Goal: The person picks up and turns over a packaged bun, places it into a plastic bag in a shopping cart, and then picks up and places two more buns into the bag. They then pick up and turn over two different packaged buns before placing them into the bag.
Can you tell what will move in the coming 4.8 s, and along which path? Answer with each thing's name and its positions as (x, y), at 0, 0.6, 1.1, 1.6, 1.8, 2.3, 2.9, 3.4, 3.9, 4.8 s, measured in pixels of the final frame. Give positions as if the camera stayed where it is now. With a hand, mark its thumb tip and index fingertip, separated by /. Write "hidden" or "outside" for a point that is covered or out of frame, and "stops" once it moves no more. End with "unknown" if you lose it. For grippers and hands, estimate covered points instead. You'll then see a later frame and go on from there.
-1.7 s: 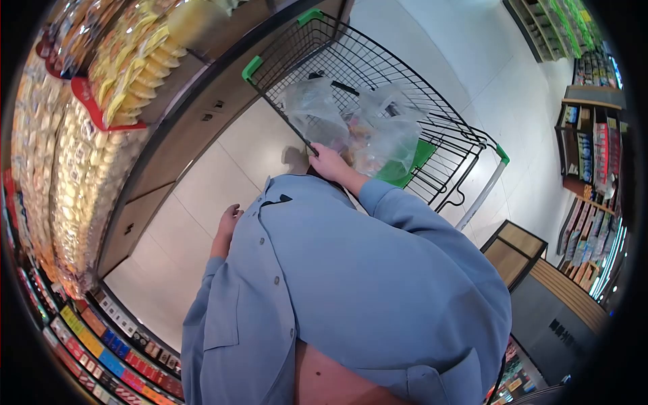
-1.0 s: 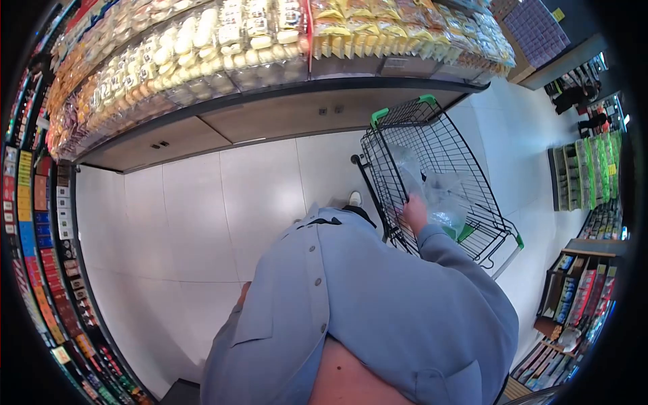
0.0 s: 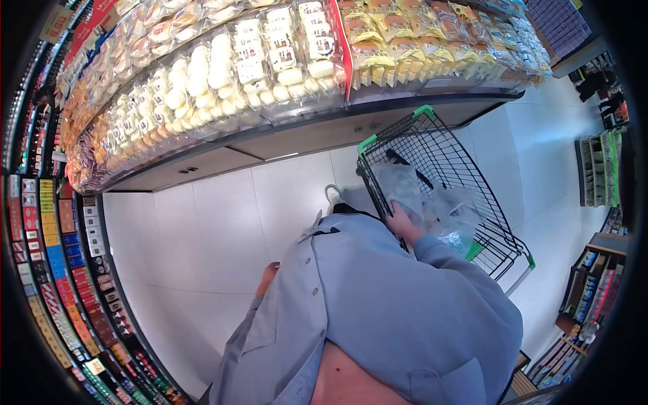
black wire shopping cart with green corners: (440, 197) (436, 178) (429, 178) (407, 184) (400, 187) (386, 174) (380, 163) stops
wrapped white bun with printed label: (250, 69) (250, 69) (250, 69) (250, 69) (255, 66) (253, 57) (233, 95) (210, 94) (202, 102) (193, 107)
wrapped round white bun: (219, 78) (219, 78) (219, 78) (219, 78) (219, 78) (219, 78) (219, 78) (223, 75) (223, 80) (205, 85)
left hand: (283, 265)/(279, 261) (257, 232)/(257, 231) (250, 161)/(251, 158) (240, 84)/(238, 54) (244, 71)/(241, 46) (240, 69)/(236, 38) (204, 100)/(193, 70) (185, 94)/(199, 82) (170, 102)/(194, 87) (167, 109)/(182, 92)
right hand: (385, 216)/(393, 201) (376, 209)/(376, 196) (373, 202)/(376, 188) (359, 194)/(368, 183) (350, 189)/(371, 181) (347, 161)/(365, 157) (248, 73)/(248, 73) (222, 72)/(230, 69) (222, 75)/(228, 72) (200, 73)/(202, 73)

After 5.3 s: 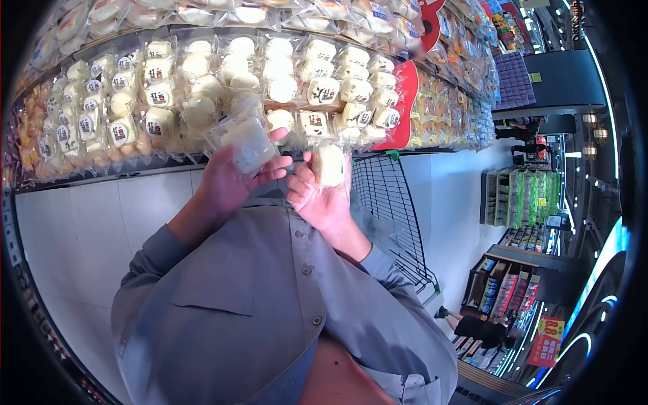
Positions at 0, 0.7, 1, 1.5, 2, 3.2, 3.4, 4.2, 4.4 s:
wrapped white bun with printed label: (246, 144) (304, 140) (340, 141) (320, 145) (267, 141) (420, 218) (427, 231) (391, 279) (388, 276)
wrapped round white bun: (329, 164) (428, 180) (439, 178) (412, 172) (355, 151) (468, 242) (470, 253) (419, 289) (417, 289)
left hand: (229, 140)/(267, 122) (294, 139)/(314, 128) (342, 162)/(336, 116) (310, 163)/(327, 113) (256, 166)/(269, 106) (407, 220)/(422, 209) (415, 233)/(430, 224) (359, 217)/(356, 212) (373, 222)/(371, 219)
right hand: (344, 153)/(308, 154) (377, 167)/(351, 157) (381, 172)/(359, 162) (348, 160)/(334, 148) (306, 141)/(288, 128) (426, 219)/(411, 206) (428, 232)/(419, 219) (393, 285)/(390, 275) (390, 283)/(387, 273)

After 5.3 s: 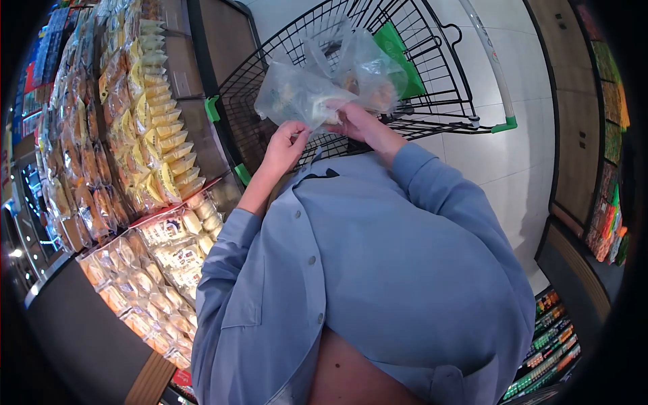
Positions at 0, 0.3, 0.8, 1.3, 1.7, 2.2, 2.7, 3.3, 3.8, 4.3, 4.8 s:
translucent plastic bag: (299, 97) (310, 111) (295, 131) (279, 133) (270, 152) stops
wrapped white bun with printed label: (326, 109) (309, 106) (293, 117) (264, 125) hidden hidden hidden hidden hidden hidden hidden
wrapped round white bun: (329, 113) (312, 110) (297, 119) (268, 127) hidden hidden hidden hidden hidden hidden hidden
wrapped square white bun with printed label: (178, 260) (178, 260) (178, 260) (178, 260) (178, 260) (178, 260) (178, 260) (178, 260) (181, 260) (205, 288) (222, 301)
left hand: (307, 132)/(307, 130) (316, 144)/(319, 146) (251, 159)/(256, 160) (269, 180)/(274, 182) (278, 192)/(281, 196) (286, 238)/(290, 237) (210, 281)/(205, 273) (202, 253)/(200, 251) (196, 257)/(198, 254) (211, 290)/(213, 284) (223, 304)/(229, 295)
right hand: (329, 103)/(324, 100) (308, 94)/(307, 96) (284, 112)/(295, 104) (249, 125)/(258, 103) (269, 163)/(276, 143) (276, 165)/(286, 165) (230, 204)/(249, 206) (236, 235)/(254, 238) (231, 249)/(249, 253) (210, 268)/(219, 270) (223, 292)/(226, 290)

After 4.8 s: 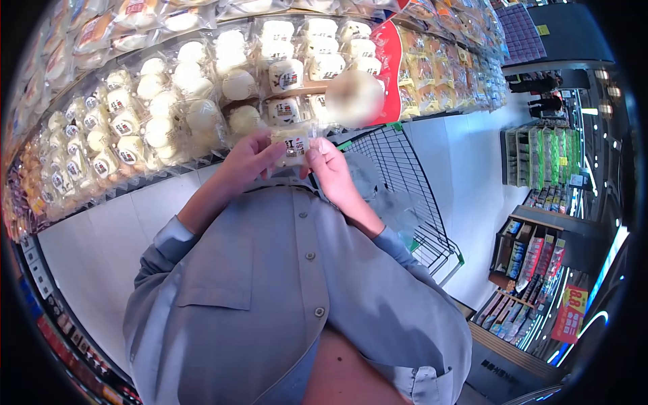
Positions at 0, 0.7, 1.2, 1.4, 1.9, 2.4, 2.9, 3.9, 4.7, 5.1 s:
wrapped square white bun with printed label: (293, 145) (312, 149) (252, 144) (238, 146) (234, 154) (258, 153) (277, 160) (346, 184) (372, 174) (371, 176)
wrapped square white bun with printed label: (370, 89) (370, 89) (370, 89) (370, 91) (377, 90) (377, 114) (372, 158) (367, 175) (377, 178) (374, 179)
left hand: (283, 143)/(286, 149) (303, 140)/(307, 149) (235, 135)/(252, 138) (220, 141)/(240, 138) (215, 146)/(231, 149) (238, 147)/(255, 145) (255, 148)/(278, 147) (341, 173)/(355, 161) (375, 169)/(373, 168) (375, 179)/(371, 168)
right hand: (308, 150)/(300, 151) (332, 155)/(317, 158) (341, 116)/(348, 106) (354, 96)/(386, 80) (366, 95)/(390, 71) (385, 128)/(403, 103) (389, 149)/(351, 137) (389, 159)/(352, 159) (377, 182)/(369, 184) (357, 188)/(351, 191)

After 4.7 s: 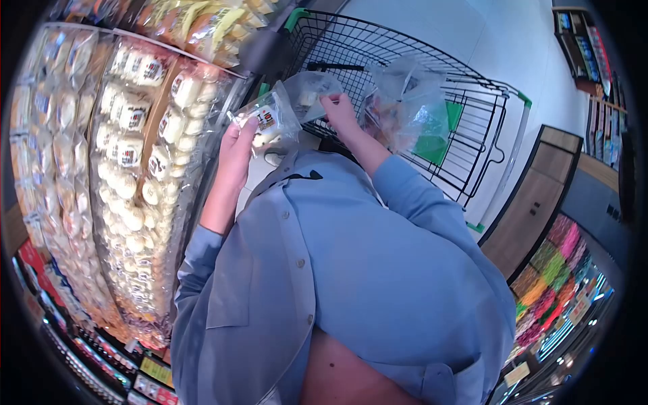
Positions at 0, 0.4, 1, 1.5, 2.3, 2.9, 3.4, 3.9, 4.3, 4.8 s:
wrapped square white bun with printed label: (263, 120) (307, 96) (316, 101) hidden hidden hidden hidden hidden hidden hidden
wrapped square white bun with printed label: (273, 118) (313, 95) (322, 103) hidden hidden hidden hidden hidden hidden hidden
wrapped brown bun with blue label: hidden hidden hidden hidden (42, 157) (42, 157) (42, 157) (35, 161) (33, 208) (126, 222)
left hand: (250, 120)/(260, 113) (310, 97)/(301, 88) (300, 117)/(297, 94) (291, 133)/(288, 110) (260, 192)/(254, 188) (118, 198)/(116, 186) (47, 189)/(37, 192) (35, 179)/(37, 182) (41, 235)/(44, 239) (131, 258)/(126, 263)
right hand: (318, 96)/(322, 99) (328, 106)/(328, 111) (334, 114)/(329, 119) (321, 128)/(328, 130) (319, 125)/(334, 117) (219, 145)/(243, 131) (206, 152)/(231, 139) (201, 167)/(221, 163) (175, 181)/(188, 180) (128, 227)/(123, 209)

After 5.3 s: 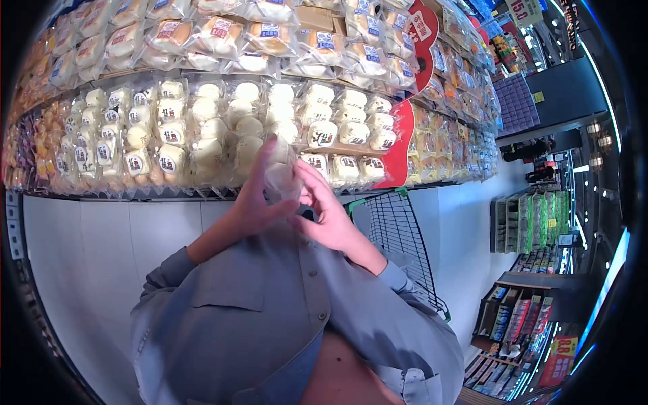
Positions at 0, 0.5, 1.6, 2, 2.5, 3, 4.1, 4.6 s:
translucent plastic bag: (358, 227) (358, 227) (358, 227) (358, 227) (358, 227) (358, 227) (364, 235) (368, 238)
wrapped brown bun with blue label: (282, 177) (272, 159) (254, 180) (248, 170) (266, 181) (324, 218) (368, 235) (369, 229)
wrapped brown bun with blue label: (366, 27) (366, 27) (377, 5) (376, 120) (345, 177) (348, 204) (370, 237) (371, 232)
left hand: (293, 197)/(274, 143) (249, 155)/(267, 131) (230, 184)/(241, 154) (247, 187)/(237, 157) (238, 174)/(266, 163) (307, 212)/(324, 195) (380, 221)/(369, 224) (384, 220)/(374, 225)
right hand: (296, 214)/(299, 168) (340, 144)/(334, 129) (374, 13)/outside (430, 115)/(374, 91) (371, 184)/(356, 152) (363, 215)/(371, 182) (365, 239)/(362, 240) (374, 242)/(368, 242)

